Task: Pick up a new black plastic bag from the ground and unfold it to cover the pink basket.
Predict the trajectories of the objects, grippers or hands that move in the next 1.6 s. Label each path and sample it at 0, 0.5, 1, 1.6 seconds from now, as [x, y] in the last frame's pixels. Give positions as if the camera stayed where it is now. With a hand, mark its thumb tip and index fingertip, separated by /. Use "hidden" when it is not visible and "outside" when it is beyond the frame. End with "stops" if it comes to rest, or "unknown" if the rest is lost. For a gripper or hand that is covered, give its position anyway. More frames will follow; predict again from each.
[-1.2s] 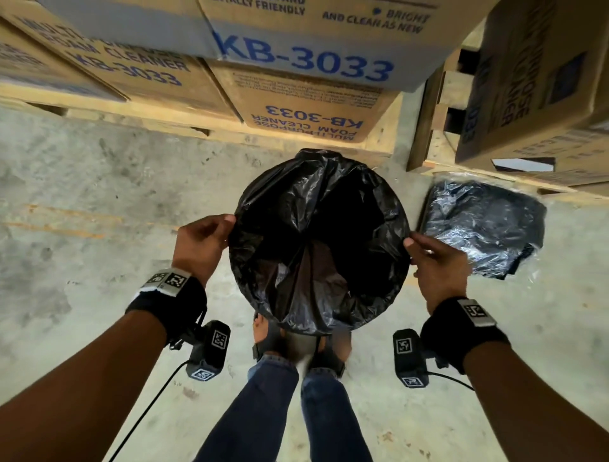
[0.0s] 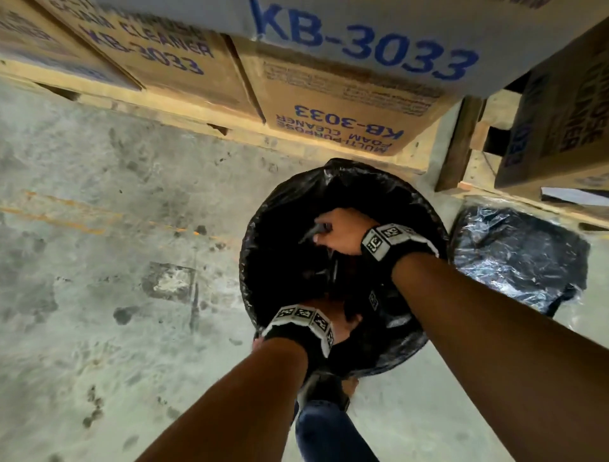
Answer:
black plastic bin bag: [343, 267] [343, 258] [344, 260] [354, 251]
left hand: [360, 315]/[341, 294] [351, 326]/[334, 288] [322, 372]/[320, 354] [337, 344]/[336, 318]
right hand: [315, 232]/[316, 224] [334, 258]/[337, 228] [355, 381]/[341, 354] [366, 353]/[352, 330]

